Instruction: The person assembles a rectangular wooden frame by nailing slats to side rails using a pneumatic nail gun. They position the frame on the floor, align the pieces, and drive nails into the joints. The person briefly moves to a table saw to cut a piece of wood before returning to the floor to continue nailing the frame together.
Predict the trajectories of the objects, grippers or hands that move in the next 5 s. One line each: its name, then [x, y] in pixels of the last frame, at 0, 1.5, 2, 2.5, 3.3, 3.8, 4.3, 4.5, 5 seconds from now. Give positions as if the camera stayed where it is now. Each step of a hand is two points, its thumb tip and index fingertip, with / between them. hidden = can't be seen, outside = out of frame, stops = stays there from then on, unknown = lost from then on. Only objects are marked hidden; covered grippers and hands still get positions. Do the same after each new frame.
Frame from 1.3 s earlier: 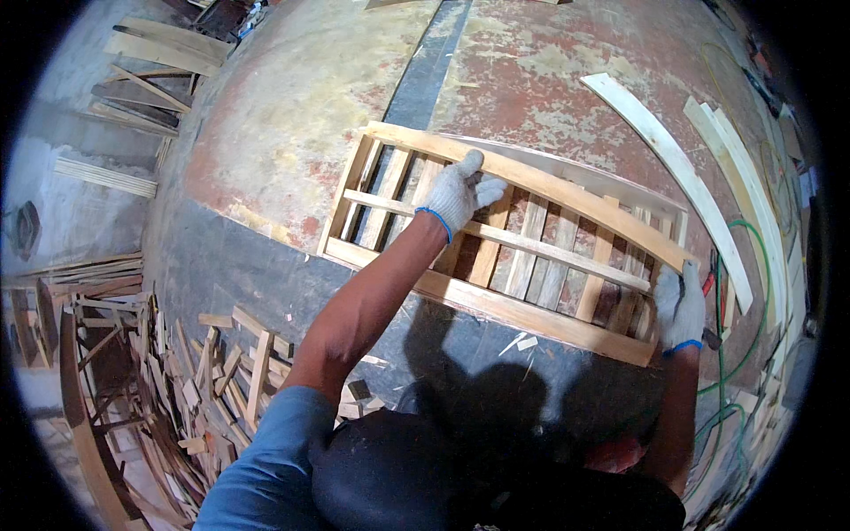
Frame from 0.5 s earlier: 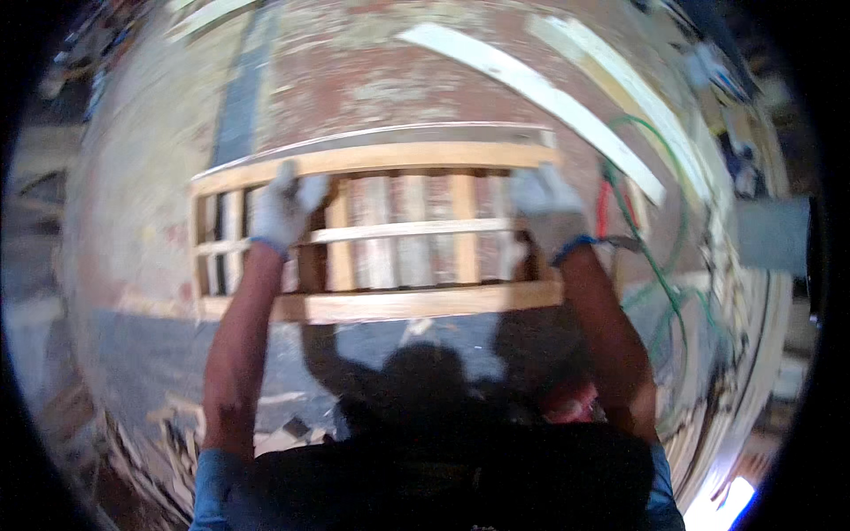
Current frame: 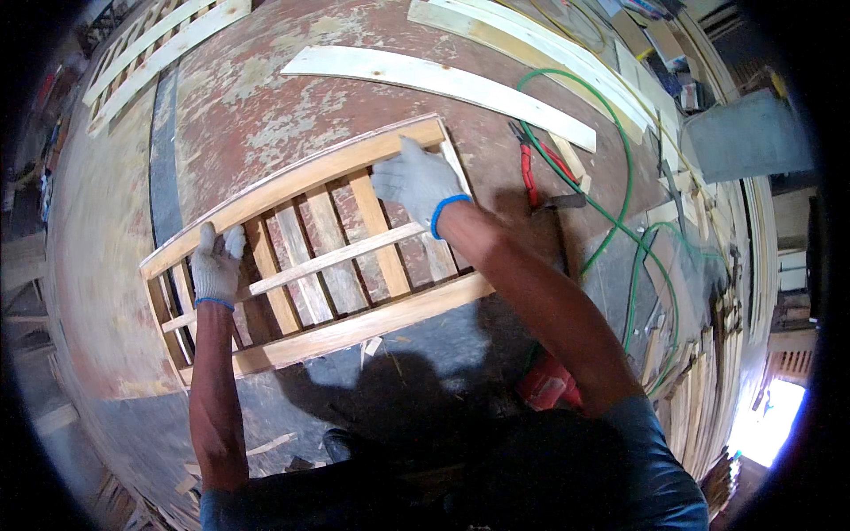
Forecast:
light wooden slat: [295, 179] [354, 207] [377, 332] [121, 83] hidden [750, 453] [679, 478] [668, 487] [649, 512]
light wooden slat: [348, 329] [348, 329] [360, 333] [176, 164] [450, 204] [436, 269] [484, 330] [491, 343] [505, 375]
left hand: [202, 225]/[215, 221] [272, 265]/[277, 215] [347, 357]/[348, 309] outside unknown
right hand: [402, 137]/[383, 155] [409, 325]/[398, 341] [399, 355]/[388, 347] [419, 351]/[408, 309] unknown

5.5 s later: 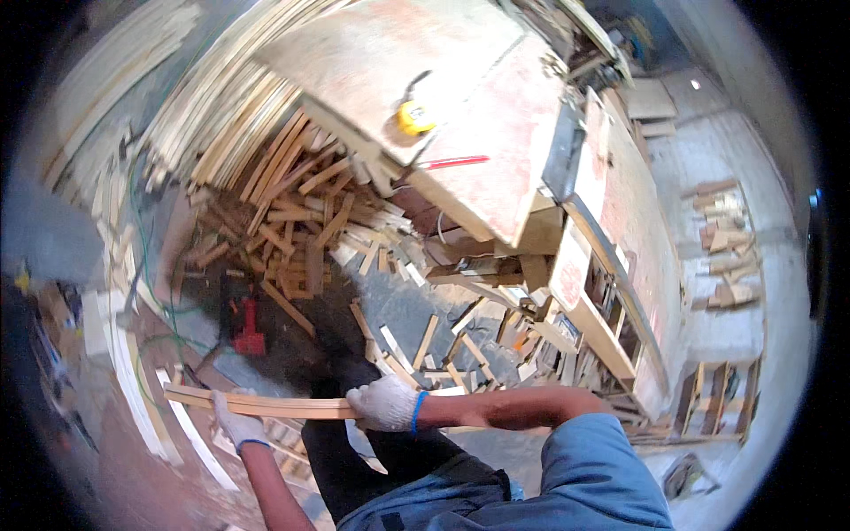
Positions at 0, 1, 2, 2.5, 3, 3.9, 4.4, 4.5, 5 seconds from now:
light wooden slat: [308, 413] [571, 178] [591, 206] [599, 224] stops
light wooden slat: [308, 402] [573, 171] [593, 200] [602, 218] stops
white cigarette: hidden hidden hidden hidden hidden [523, 154] [543, 155] [567, 162] hidden
left hand: [211, 392]/[223, 386] [567, 162]/[553, 159] [537, 157]/[530, 147] [658, 167]/[657, 153] [673, 171]/[669, 159] [521, 150]/[521, 154] [548, 154]/[540, 157] [569, 159]/[562, 160] [697, 211]/[692, 210]
right hand: [364, 421]/[367, 403] [599, 202]/[606, 194] [600, 220]/[605, 204] [603, 229]/[608, 224] [598, 239]/[605, 225] [597, 232]/[605, 223] [594, 228]/[602, 218] stops

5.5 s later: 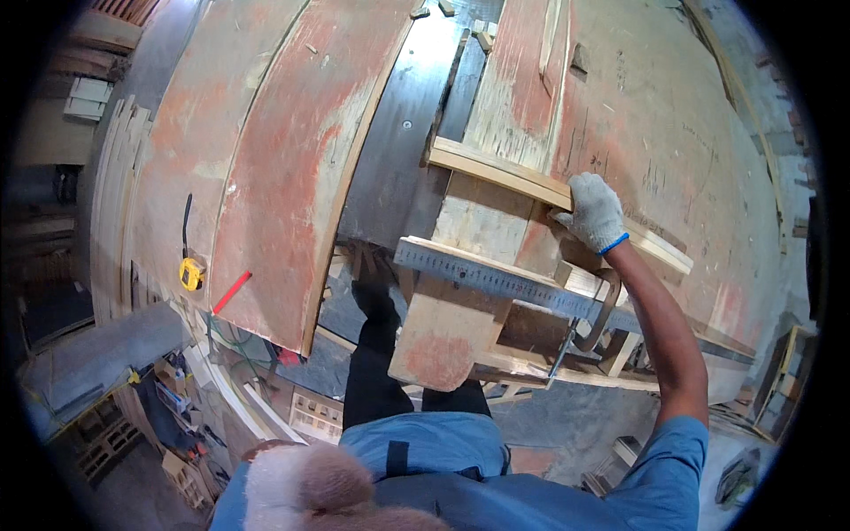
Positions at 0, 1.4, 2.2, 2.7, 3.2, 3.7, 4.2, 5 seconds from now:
light wooden slat: [564, 202] [569, 205] [565, 202] [567, 200] [565, 193] [567, 190] [565, 187] [566, 179]
light wooden slat: [568, 190] [572, 194] [569, 191] [571, 188] [568, 183] [570, 179] [569, 175] [570, 168]
sliding saw table with clamped ruler: [598, 169] [598, 169] [597, 166] [598, 165] [598, 159] [599, 158] [604, 155] [605, 147]
left hand: [216, 504]/outside [411, 333]/[433, 329] [514, 194]/[516, 164] [515, 187]/[520, 160] [514, 183]/[522, 150] [521, 178]/[527, 144] [521, 167]/[522, 147] [523, 161]/[522, 145]
right hand: [558, 217]/[573, 190] [564, 220]/[578, 195] [558, 215]/[576, 195] [561, 216]/[577, 192] [563, 211]/[578, 187] [563, 205]/[580, 185] [563, 202]/[581, 182] [567, 193]/[584, 175]

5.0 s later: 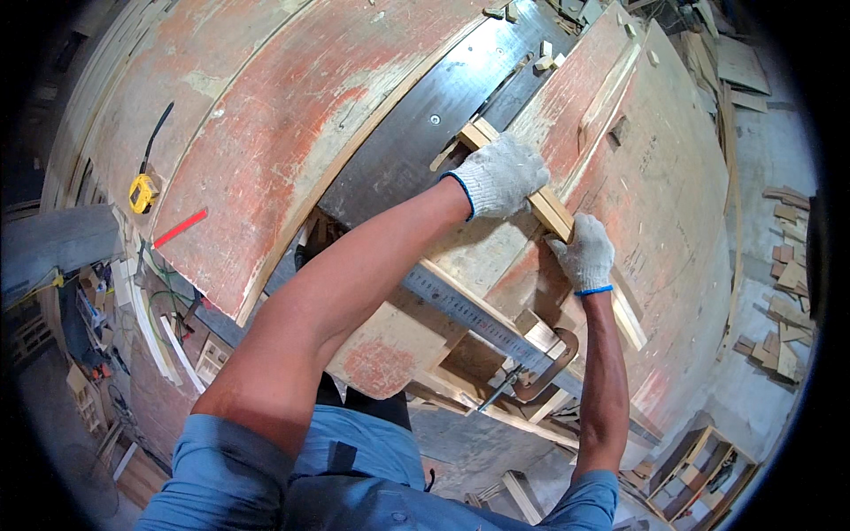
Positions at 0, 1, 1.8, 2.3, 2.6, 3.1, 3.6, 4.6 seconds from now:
light wooden slat: [558, 228] [591, 218] [81, 364] [137, 393] [227, 385] [287, 448] [266, 431] [252, 431]
light wooden slat: [566, 219] [601, 211] [97, 342] [147, 385] [242, 381] [302, 446] [291, 425] [297, 408]
left hand: [525, 196]/[531, 181] [579, 272]/[585, 224] [88, 367]/[98, 345] [151, 391]/[149, 391] [245, 411]/[236, 411] [300, 452]/[296, 453] [275, 442]/[279, 444] [254, 452]/[264, 455]
right hand: [551, 239]/[574, 230] [586, 244]/[608, 245] unknown

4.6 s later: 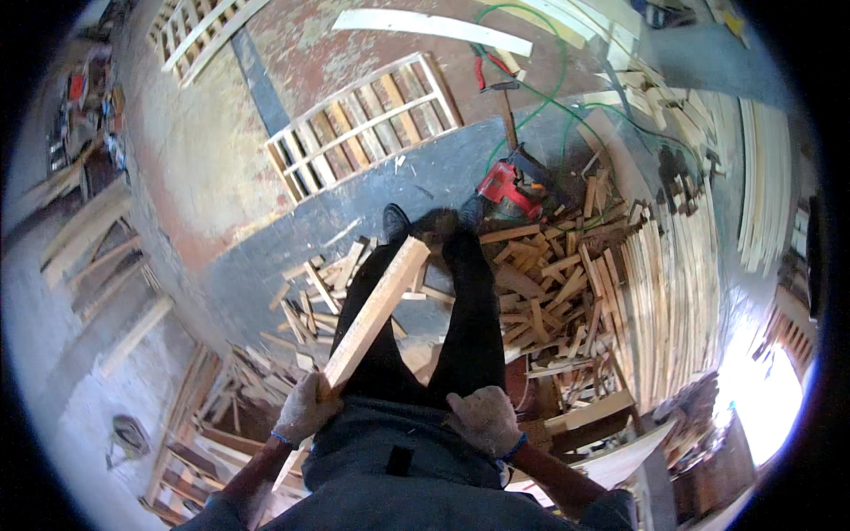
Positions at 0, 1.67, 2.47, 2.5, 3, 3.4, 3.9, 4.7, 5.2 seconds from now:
light wooden slat: [348, 356] [369, 175] [371, 156] [372, 156] [388, 155] stops
light wooden slat: [355, 360] [389, 221] stops
red pneumatic nail gun: [511, 186] [511, 186] [511, 186] [511, 186] [511, 186] [511, 186] [511, 186] [518, 191] [522, 146]
left hand: [338, 405]/[322, 388] [386, 176]/[374, 162] [378, 159]/[368, 152] [378, 159]/[368, 152] [375, 163]/[365, 151] [379, 162]/[376, 141] [412, 152]/[402, 131] stops
right hand: [445, 420]/[454, 402] [438, 145]/[436, 138] [419, 124]/[421, 123] [419, 124]/[421, 122] [409, 139]/[418, 137] [402, 140]/[411, 139] [409, 139]/[413, 138] [512, 206]/[527, 199] [527, 160]/[526, 154]

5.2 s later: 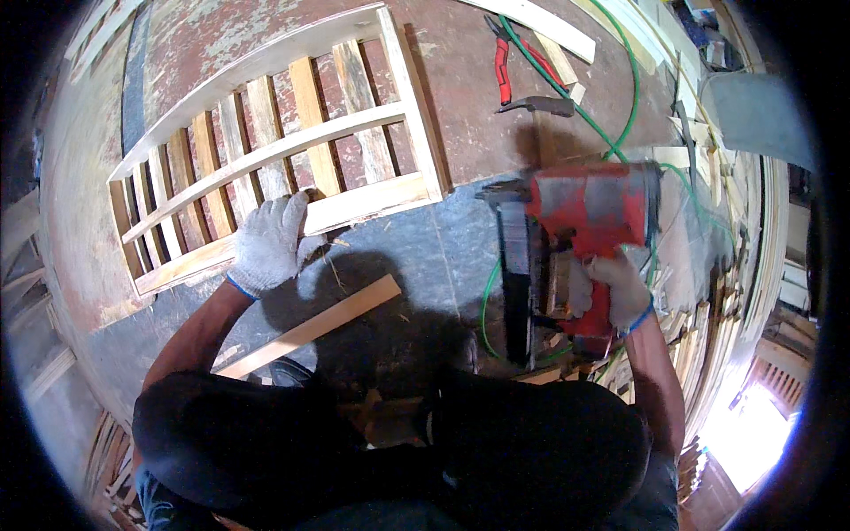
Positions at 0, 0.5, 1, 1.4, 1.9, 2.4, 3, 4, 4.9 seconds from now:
light wooden slat: [286, 227] [285, 229] [286, 229] [282, 229] [277, 223] [277, 223] [261, 225] [246, 338] [259, 345]
light wooden slat: [303, 333] [303, 333] [303, 333] [303, 333] [294, 337] [292, 305] [313, 121] [245, 205] [261, 202]
slatted rectangular wooden frame: [276, 150] [276, 150] [276, 150] [276, 150] [276, 150] [276, 150] [270, 149] [274, 267] [280, 273]
red pneumatic nail gun: [578, 239] [546, 223] [544, 227] [547, 227] [546, 237] [514, 245] stops
left hand: [321, 241]/[301, 192] [320, 241]/[297, 195] [319, 242]/[295, 198] [319, 239]/[296, 196] [326, 341]/[316, 306] [292, 330]/[288, 299] [270, 240]/[264, 216] [200, 221]/[223, 219] [190, 200]/[208, 188]
right hand: [584, 270]/[575, 254] [571, 225]/[559, 240] [566, 225]/[563, 250] [570, 228]/[555, 241] [559, 245]/[560, 238] [377, 274]/[397, 271] [489, 191]/[492, 188] [379, 215]/[386, 220] [422, 212]/[427, 185]

